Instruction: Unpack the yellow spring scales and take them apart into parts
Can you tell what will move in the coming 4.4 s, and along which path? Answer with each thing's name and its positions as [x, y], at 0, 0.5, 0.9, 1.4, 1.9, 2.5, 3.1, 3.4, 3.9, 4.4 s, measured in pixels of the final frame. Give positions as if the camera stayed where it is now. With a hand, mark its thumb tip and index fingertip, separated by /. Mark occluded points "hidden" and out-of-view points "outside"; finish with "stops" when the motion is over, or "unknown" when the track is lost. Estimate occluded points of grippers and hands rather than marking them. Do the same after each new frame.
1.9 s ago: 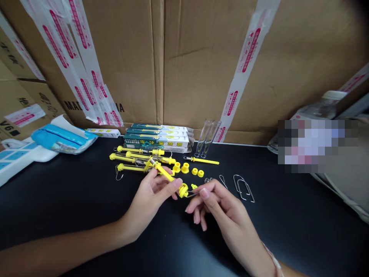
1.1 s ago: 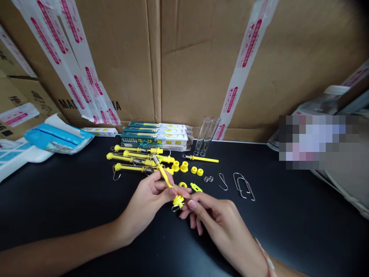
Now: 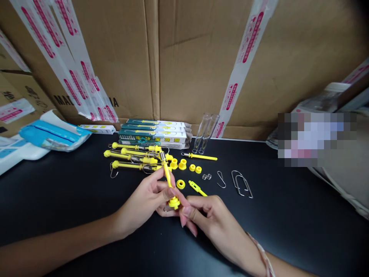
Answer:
yellow rod with spring: [168, 175] [169, 175] [171, 179] [169, 176] [160, 179] [158, 181] [157, 181] [152, 177] [151, 178] [152, 175]
metal S-hook: [170, 209] [169, 211] [168, 217] [170, 210] [182, 206] [181, 203] [181, 198] [178, 196] [186, 192] [179, 197]
yellow ring cap: [174, 202] [173, 204] [174, 209] [173, 203] [177, 201] [175, 202] [178, 202] [174, 193] stops
left hand: [182, 186]/[171, 188] [180, 186]/[173, 188] [184, 191]/[174, 192] [181, 187]/[172, 186] [180, 188]/[169, 186] [184, 186]/[169, 189] [184, 183]/[170, 196] [179, 176]/[164, 189] [177, 177]/[160, 188] [180, 175]/[167, 188]
right hand: [176, 204]/[184, 231] [174, 207]/[185, 234] [181, 220]/[188, 234] [180, 201]/[181, 230] [176, 214]/[177, 191] [180, 207]/[177, 203] [185, 196]/[184, 202] [175, 209]/[177, 194] [191, 196]/[187, 177] [177, 202]/[164, 188]

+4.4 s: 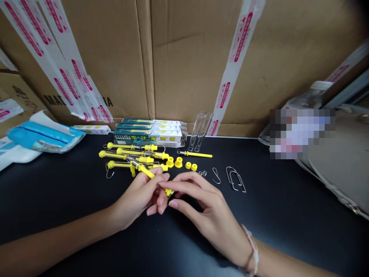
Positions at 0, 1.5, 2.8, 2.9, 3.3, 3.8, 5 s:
yellow rod with spring: [148, 173] hidden [163, 211] [162, 211] [164, 213] [160, 207] [167, 191]
metal S-hook: [175, 194] [168, 205] [174, 210] [173, 209] [172, 210] [169, 207] [172, 199]
yellow ring cap: [169, 192] [172, 208] hidden hidden hidden hidden hidden
flat yellow slotted connector: [133, 170] hidden [135, 188] [133, 188] [131, 189] [132, 188] [135, 183]
left hand: [176, 172]/[163, 186] [181, 213]/[179, 205] [168, 185]/[154, 232] [168, 184]/[154, 225] [171, 190]/[153, 224] [166, 182]/[148, 221] [169, 179]/[157, 207]
right hand: [173, 199]/[160, 185] [177, 205]/[180, 211] [179, 205]/[174, 217] [182, 204]/[174, 217] [180, 205]/[173, 218] [171, 205]/[174, 219] [175, 199]/[177, 208]

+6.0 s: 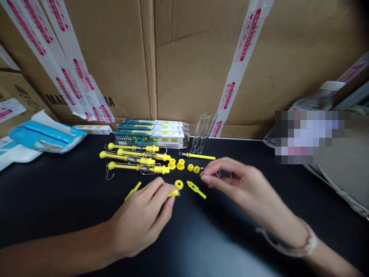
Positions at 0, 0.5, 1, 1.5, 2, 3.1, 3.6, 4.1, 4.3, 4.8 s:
yellow rod with spring: [172, 193] [163, 195] [168, 198] [171, 204] [167, 194] [163, 202] [175, 216] [138, 208] [137, 201] [141, 172]
metal S-hook: [202, 173] [217, 178] stops
yellow ring cap: hidden hidden [170, 198] [175, 203] [196, 187] [184, 196] stops
flat yellow slotted connector: [133, 191] [134, 185] [131, 191] [132, 194] [127, 189] [134, 185] [139, 184] [154, 187] [160, 188] [175, 190]
left hand: [170, 198]/[179, 198] [166, 198]/[187, 187] [177, 203]/[179, 184] [179, 214]/[184, 198] [167, 193]/[178, 184] [157, 186]/[176, 178] [158, 205]/[183, 177] [152, 200]/[166, 206] [153, 205]/[162, 215] [164, 176]/[167, 182]
right hand: [201, 177]/[205, 180] [219, 178]/[229, 180] [188, 213]/[195, 228] [179, 210]/[180, 201] [197, 192]/[193, 183] [186, 200]/[180, 193] [178, 246]/[174, 218] [191, 205]/[181, 197] [177, 217]/[172, 189] [180, 196]/[179, 198]

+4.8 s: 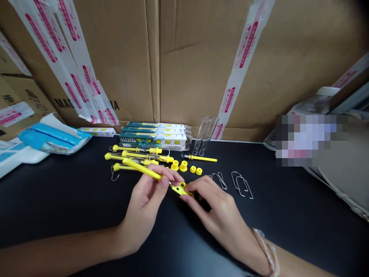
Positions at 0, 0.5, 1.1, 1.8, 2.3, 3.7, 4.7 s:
yellow rod with spring: [148, 172] [157, 168] [168, 197] [165, 194] [166, 198] [162, 194] [162, 194]
flat yellow slotted connector: [180, 190] [193, 182] [200, 183] [188, 193] [190, 196] [189, 206] [191, 202]
left hand: [170, 176]/[173, 182] [167, 172]/[150, 159] [150, 171]/[167, 177] [177, 194]/[181, 191] [179, 198]/[181, 199] [182, 199]/[176, 207] [184, 202]/[175, 203]
right hand: [184, 196]/[183, 198] [201, 186]/[195, 181] [206, 186]/[198, 181] [194, 203]/[184, 187] [194, 203]/[185, 189] [193, 203]/[202, 227] [194, 204]/[189, 215]

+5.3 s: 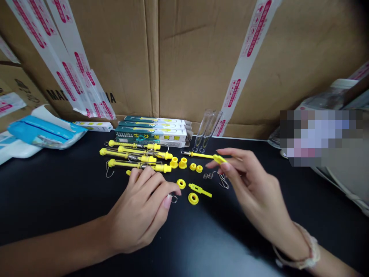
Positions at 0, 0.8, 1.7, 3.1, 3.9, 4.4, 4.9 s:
yellow rod with spring: [155, 191] [159, 190] [161, 193] [160, 192] [198, 169] [201, 156] [200, 159]
yellow ring cap: [193, 199] [193, 199] [193, 199] [182, 195] stops
flat yellow slotted connector: [220, 159] [210, 171] [202, 191] [200, 194] [204, 194] stops
left hand: [165, 196]/[179, 197] [177, 194]/[179, 195] [165, 197]/[195, 201] [168, 202]/[190, 186] [169, 189]/[176, 168] [155, 176]/[166, 164] [153, 170]/[156, 163]
right hand: [222, 165]/[218, 154] [214, 172]/[213, 172] [208, 191]/[201, 189] [202, 194]/[196, 187] [219, 169]/[216, 168] [214, 157]/[214, 158] [217, 159]/[214, 160]

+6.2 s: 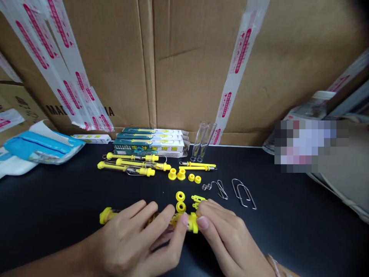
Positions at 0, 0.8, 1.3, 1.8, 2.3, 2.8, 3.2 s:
assembled yellow spring scale: [150, 219] [156, 223] [157, 211] [155, 207] stops
left hand: [169, 229]/[182, 225] [183, 231]/[183, 214] [177, 217]/[182, 208] [178, 214]/[182, 204] [176, 213]/[181, 202] [176, 213]/[180, 203] [179, 217]/[182, 205]
right hand: [199, 216]/[202, 239] [197, 216]/[199, 231] [197, 214]/[195, 225] [192, 209]/[196, 218] [187, 217]/[191, 201] [194, 209]/[192, 207] [194, 211]/[193, 214]

